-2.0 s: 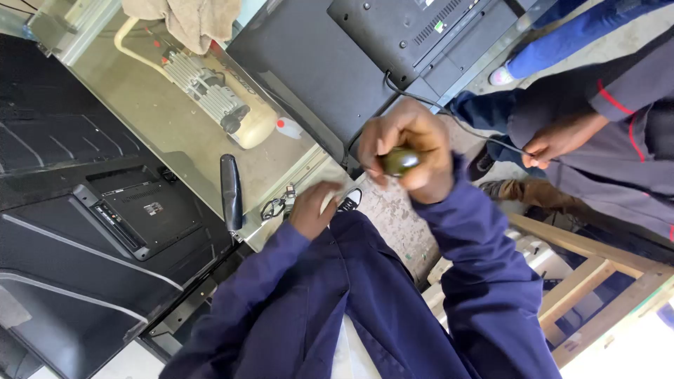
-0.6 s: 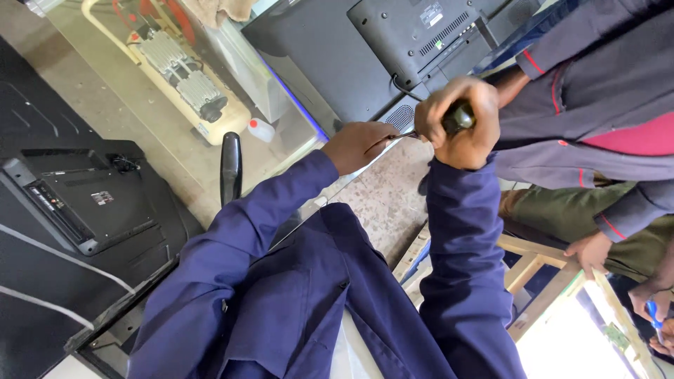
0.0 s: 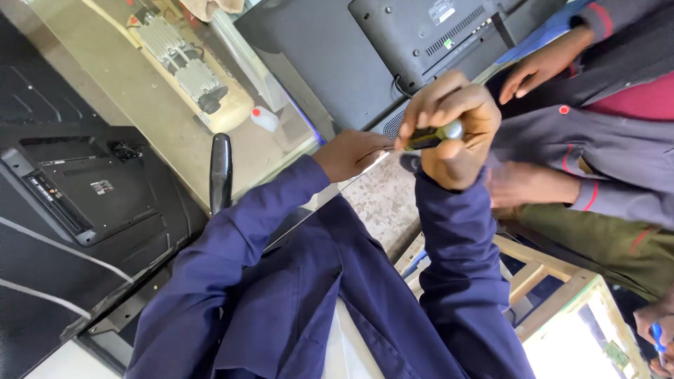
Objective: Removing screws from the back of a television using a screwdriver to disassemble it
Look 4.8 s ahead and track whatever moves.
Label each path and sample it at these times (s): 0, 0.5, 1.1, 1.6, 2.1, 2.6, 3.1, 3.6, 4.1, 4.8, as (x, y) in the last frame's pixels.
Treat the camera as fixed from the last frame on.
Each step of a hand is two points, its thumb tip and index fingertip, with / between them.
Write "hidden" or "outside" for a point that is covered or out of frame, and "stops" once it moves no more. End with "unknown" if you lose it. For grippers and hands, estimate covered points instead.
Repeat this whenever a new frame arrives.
yellow and black screwdriver: (425, 138) (413, 123) (422, 161) (495, 139) (591, 105) (577, 42) (602, 31) (589, 32) (565, 17) outside
left hand: (383, 151)/(399, 147) (386, 143)/(376, 147) (387, 156)/(376, 152) (364, 144)/(373, 135) (368, 139)/(372, 134) (367, 123)/(375, 122) (380, 119)/(387, 119) (398, 105)/(407, 106) (468, 61)/(475, 55) (427, 64)/(434, 58)
right hand: (450, 150)/(438, 124) (385, 145)/(391, 125) (386, 149)/(388, 139) (428, 136)/(425, 125) (487, 99)/(483, 94) (506, 41)/(505, 42) (537, 31)/(536, 29) (526, 29)/(528, 29) (574, 5)/outside outside

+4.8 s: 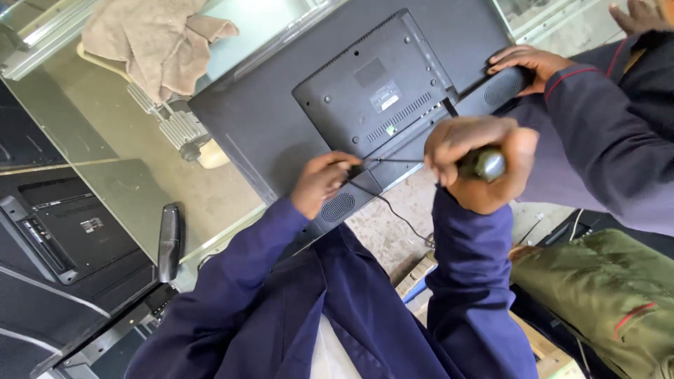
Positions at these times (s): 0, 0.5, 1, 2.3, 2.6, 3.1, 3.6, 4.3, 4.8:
yellow and black screwdriver: (472, 163) (467, 144) (480, 132) (376, 46) (345, 55) (317, 37) outside (303, 22) (306, 48)
left hand: (347, 167)/(357, 159) (259, 240)/(254, 205) (212, 264)/(213, 254) (279, 182)/(287, 180) (282, 133)/(294, 128) (299, 98)/(313, 93) (278, 90)/(290, 76) (310, 96)/(312, 82) (315, 84)/(298, 84)
right hand: (518, 136)/(440, 163) (404, 147)/(425, 171) (402, 148)/(426, 170) (324, 76)/(325, 81) (308, 80)/(309, 76) (286, 61)/outside outside (330, 37)/outside (279, 65)/(280, 56)

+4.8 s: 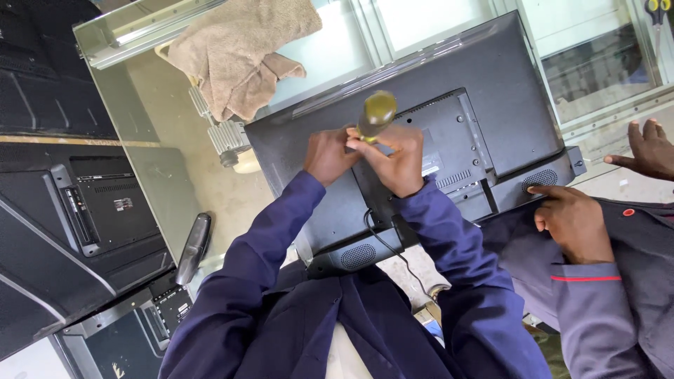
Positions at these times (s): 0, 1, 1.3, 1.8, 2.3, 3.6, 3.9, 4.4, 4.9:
yellow and black screwdriver: (372, 121) (534, 95) (527, 83) (485, 77) (478, 84) (468, 79) (535, 90) (647, 119) (631, 104)
left hand: (368, 146)/(352, 141) (347, 148)/(350, 159) (348, 158)/(355, 166) (397, 125)/(408, 115) (419, 120)/(424, 112) (394, 127)/(404, 120) (387, 136)/(396, 131) (399, 129)/(400, 147) (394, 144)/(385, 167)
right hand: (348, 139)/(351, 133) (470, 107)/(472, 106) (471, 99)/(473, 97) (443, 96)/(444, 92) (478, 99)/(530, 11) (439, 100)/(438, 96) (472, 110)/(470, 100) (520, 123)/(521, 117) (556, 112)/(563, 108)

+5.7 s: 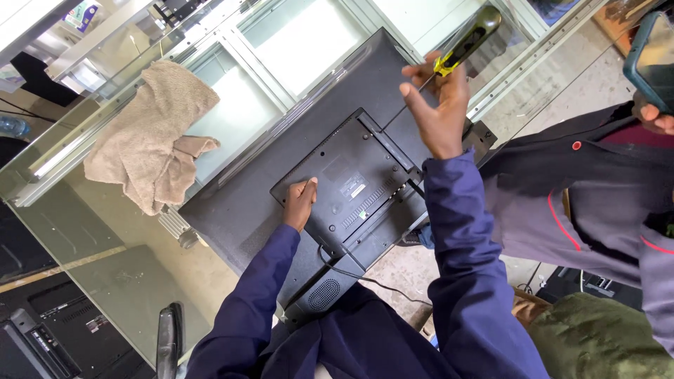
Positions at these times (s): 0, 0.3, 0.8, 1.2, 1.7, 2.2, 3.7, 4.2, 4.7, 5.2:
yellow and black screwdriver: (445, 65) (447, 51) (435, 68) (428, 82) (439, 70) (473, 79) (489, 132) (449, 115) (456, 138) (475, 110)
left hand: (314, 179)/(308, 201) (315, 180)/(308, 203) (315, 180)/(307, 202) (314, 182)/(314, 204) (313, 180)/(314, 203) (314, 179)/(317, 198) (337, 194)/(337, 216) (400, 158)/(397, 137) (417, 151)/(409, 151) (349, 181)/(362, 175)
right hand: (406, 81)/(428, 61) (439, 45)/(444, 34) (467, 37)/(427, 57) (387, 87)/(411, 109) (399, 106)/(405, 105) (417, 106)/(423, 126) (431, 144)/(432, 158) (406, 134)/(421, 150) (507, 132)/(476, 125) (545, 80)/(463, 93)

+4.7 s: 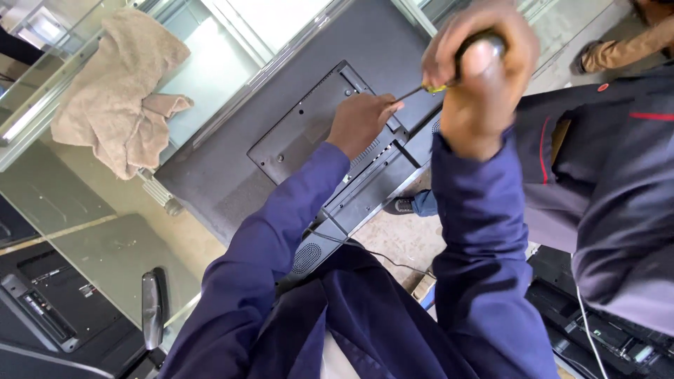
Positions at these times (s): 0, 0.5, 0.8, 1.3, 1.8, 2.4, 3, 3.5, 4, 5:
yellow and black screwdriver: (437, 83) (451, 39) (429, 18) (461, 30) (468, 32) (493, 157) (463, 152) (460, 150) (412, 185) (418, 237)
left hand: (401, 105)/(393, 106) (326, 138)/(340, 132) (280, 189)/(287, 167) (269, 231)/(273, 197) (266, 222)/(267, 219) (320, 186)/(339, 201) (317, 195)/(316, 217) (316, 196)/(327, 210) (347, 192)/(354, 175) (291, 204)/(299, 192)
right hand: (474, 49)/(449, 54) outside/(439, 20) (385, 58)/(409, 85) (403, 67)/(427, 95) (401, 74)/(409, 95) (378, 185)/(374, 198) (389, 170)/(386, 180) (387, 166)/(383, 176) (352, 189)/(356, 188) (427, 225)/(406, 260)

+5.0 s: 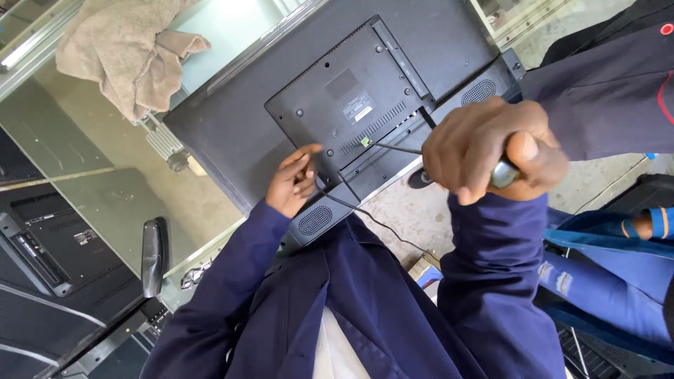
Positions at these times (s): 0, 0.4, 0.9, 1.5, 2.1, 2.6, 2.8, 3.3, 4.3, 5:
yellow and black screwdriver: (490, 168) (481, 155) (471, 134) (443, 131) (466, 117) (572, 159) (566, 121) (539, 112) (498, 154) (509, 94)
left hand: (310, 160)/(320, 148) (277, 204)/(282, 176) (277, 194)/(282, 189) (285, 195)/(289, 189) (312, 186)/(322, 181) (365, 156)/(363, 178) (356, 165)/(357, 180) (345, 182)/(358, 177) (431, 137)/(427, 142) (330, 183)/(340, 185)
right hand: (510, 149)/(466, 197) (508, 133)/(463, 186) (564, 143)/(483, 91) (389, 133)/(401, 141) (400, 127)/(399, 134) (434, 154)/(432, 167) (471, 118)/(466, 128) (459, 116)/(454, 125) (500, 150)/(487, 161) (558, 94)/(535, 67)

